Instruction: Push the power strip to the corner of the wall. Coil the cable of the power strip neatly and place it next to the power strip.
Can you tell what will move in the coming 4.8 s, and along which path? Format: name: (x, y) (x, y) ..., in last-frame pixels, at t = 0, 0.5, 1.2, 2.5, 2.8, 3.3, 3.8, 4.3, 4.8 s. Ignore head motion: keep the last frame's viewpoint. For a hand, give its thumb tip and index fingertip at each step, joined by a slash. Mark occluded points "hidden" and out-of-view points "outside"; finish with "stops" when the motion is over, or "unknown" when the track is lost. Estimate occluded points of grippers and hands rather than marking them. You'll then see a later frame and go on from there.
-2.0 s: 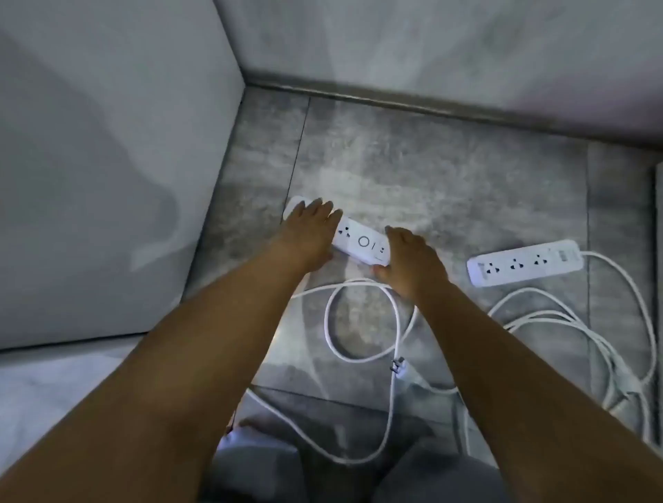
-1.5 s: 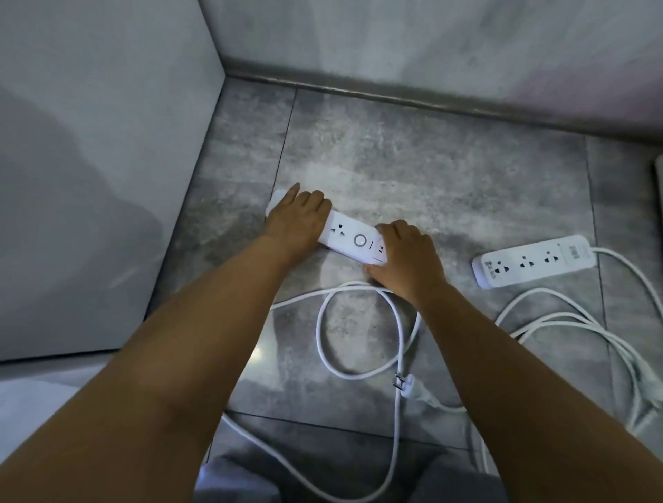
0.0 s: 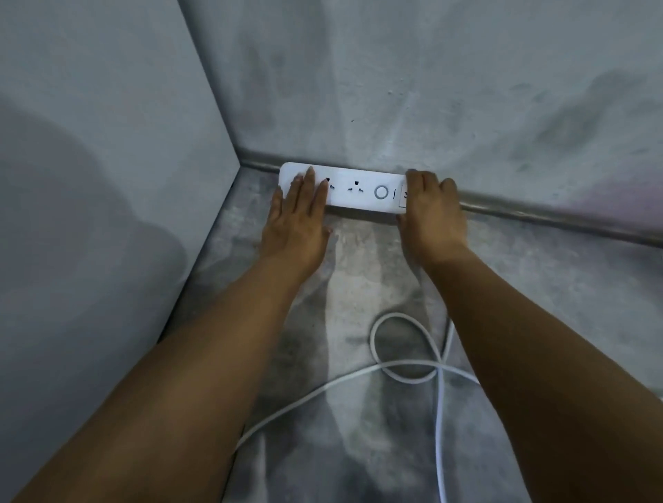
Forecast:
white power cable with plug: (409, 365) (409, 365) (409, 365) (410, 351) (404, 347) (407, 294) (403, 299) (385, 331) (390, 335)
left hand: (329, 221)/(319, 174) (331, 220)/(322, 184) (352, 304)/(340, 260) (298, 329)/(294, 317) (284, 322)/(286, 344) (323, 347)/(342, 350) (376, 351)/(395, 369) (411, 399)/(404, 433) (419, 387)/(399, 443)
right hand: (414, 218)/(415, 178) (416, 212)/(408, 189) (458, 341)/(454, 321) (510, 482)/(513, 471) (475, 415)/(469, 426) (426, 393)/(437, 388) (388, 386)/(403, 384) (445, 368)/(454, 368) (443, 367)/(439, 392)

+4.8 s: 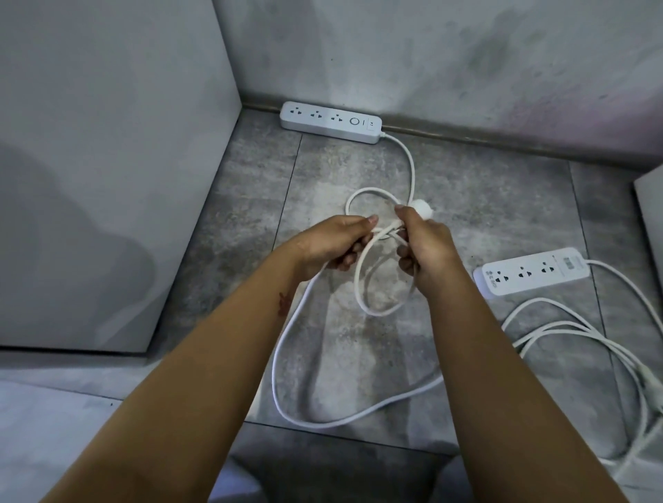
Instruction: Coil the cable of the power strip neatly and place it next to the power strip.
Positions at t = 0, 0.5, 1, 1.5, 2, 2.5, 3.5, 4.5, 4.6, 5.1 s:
white power cable with plug: (371, 254) (371, 249) (365, 249) (362, 246) (370, 235) (372, 236) (393, 223) (368, 242) (371, 247) (384, 231)
left hand: (379, 213)/(367, 241) (362, 221)/(382, 233) (379, 214)/(381, 246) (360, 203)/(366, 231) (345, 190)/(356, 207) (361, 198)/(376, 225) (355, 221)/(368, 245) (352, 214)/(369, 221) (361, 219)/(365, 229) (363, 205)/(380, 232)
right hand: (395, 206)/(394, 224) (413, 196)/(409, 216) (388, 207)/(409, 193) (369, 229)/(386, 241) (387, 230)/(385, 243) (395, 225)/(398, 229) (456, 187)/(439, 208) (398, 185)/(378, 220) (387, 193)/(380, 226) (417, 205)/(419, 222)

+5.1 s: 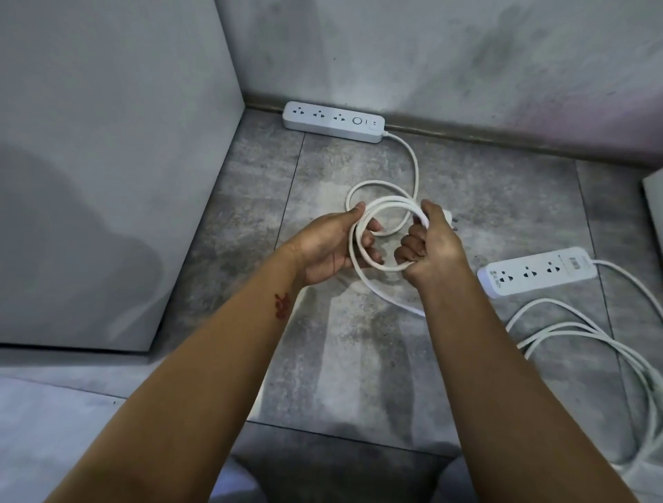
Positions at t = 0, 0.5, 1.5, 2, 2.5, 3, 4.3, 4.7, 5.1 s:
white power cable with plug: (385, 230) (371, 234) (383, 221) (377, 225) (370, 244) (377, 233) (400, 214) (383, 207) (383, 245)
left hand: (365, 205)/(382, 231) (354, 206)/(361, 231) (358, 186)/(369, 207) (367, 195)/(371, 207) (370, 215)/(369, 217) (363, 197)/(373, 214) (368, 209)/(392, 237) (350, 191)/(375, 210) (380, 198)/(390, 230)
right hand: (419, 204)/(421, 221) (407, 198)/(428, 202) (384, 214)/(417, 214) (389, 225)/(401, 215) (375, 224)/(372, 230) (391, 221)/(390, 223) (428, 215)/(430, 215) (395, 222)/(389, 231) (391, 230)/(386, 213)

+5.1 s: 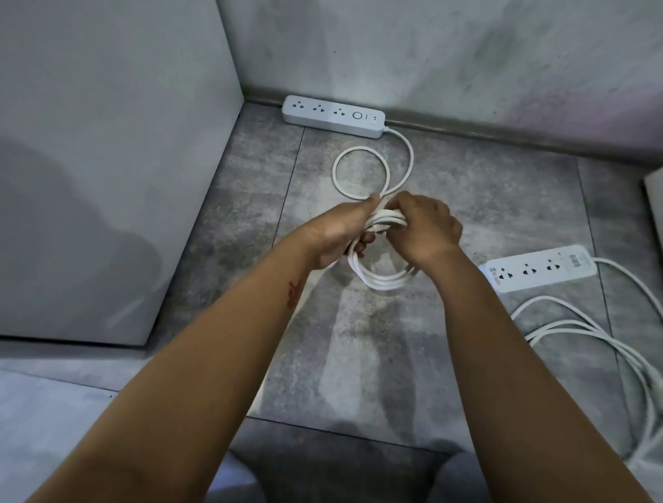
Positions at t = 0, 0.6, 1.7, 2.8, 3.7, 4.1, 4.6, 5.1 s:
white power cable with plug: (381, 241) (393, 212) (376, 210) (386, 191) (394, 189) (391, 197) (387, 203) (387, 205)
left hand: (379, 193)/(389, 225) (363, 175)/(384, 205) (346, 150)/(364, 163) (378, 153)/(378, 165) (378, 170)/(384, 177) (381, 165)/(388, 177) (384, 170)/(384, 180) (365, 145)/(392, 195)
right hand: (390, 225)/(384, 208) (404, 214)/(417, 210) (388, 215)/(387, 204) (388, 210)/(390, 202) (409, 182)/(405, 189) (406, 184)/(404, 184) (399, 199)/(400, 201) (401, 188)/(396, 204)

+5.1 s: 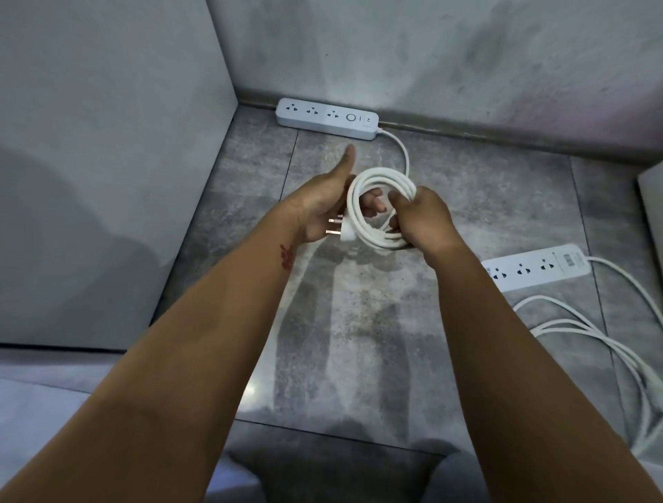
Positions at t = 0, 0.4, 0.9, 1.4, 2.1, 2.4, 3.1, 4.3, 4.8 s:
white power cable with plug: (380, 207) (404, 189) (389, 189) (388, 184) (402, 173) (396, 182) (398, 170) (412, 152) (397, 149)
left hand: (357, 148)/(384, 197) (348, 155)/(391, 207) (377, 186)/(381, 182) (387, 184)/(393, 170) (381, 173)/(391, 165) (396, 167)/(401, 160) (386, 150)/(393, 159) (348, 128)/(384, 166) (386, 149)/(392, 157)
right hand: (393, 190)/(389, 206) (405, 210)/(399, 202) (380, 205)/(406, 213) (407, 174)/(405, 174) (416, 176)/(445, 158) (408, 162)/(414, 161) (402, 175)/(396, 185) (423, 171)/(408, 177) (402, 157)/(406, 170)

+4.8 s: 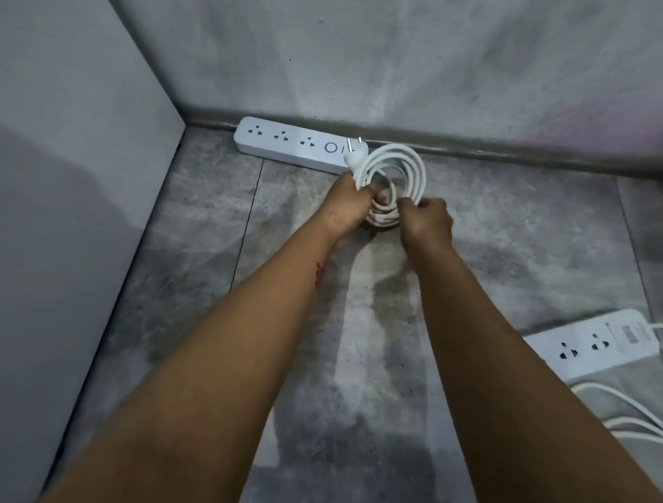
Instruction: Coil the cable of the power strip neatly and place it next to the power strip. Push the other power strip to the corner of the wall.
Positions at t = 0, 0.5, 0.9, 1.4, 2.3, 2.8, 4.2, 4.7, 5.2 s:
white power strip with round button: (300, 145) (300, 145) (304, 144) (279, 139) stops
white power cable with plug: (391, 183) (385, 183) (391, 177) (377, 162) (366, 156) (379, 156) (382, 166) stops
white power strip with barcode label: (582, 347) (582, 347) (582, 347) (582, 347) (582, 347) (582, 347) (581, 349) (573, 338) (554, 300)
left hand: (376, 186)/(385, 195) (380, 171)/(380, 177) (339, 167)/(336, 144) (322, 163)/(312, 134) (318, 163)/(313, 133) (323, 165)/(312, 133) (507, 368)/(483, 303) (549, 382)/(537, 320) (501, 333)/(512, 279)
right hand: (399, 194)/(404, 206) (390, 191)/(389, 200) (399, 197)/(395, 206) (392, 179)/(393, 182) (336, 170)/(358, 125) (350, 168)/(374, 123) (618, 377)/(627, 316) (608, 363)/(612, 300) (611, 334)/(611, 273)

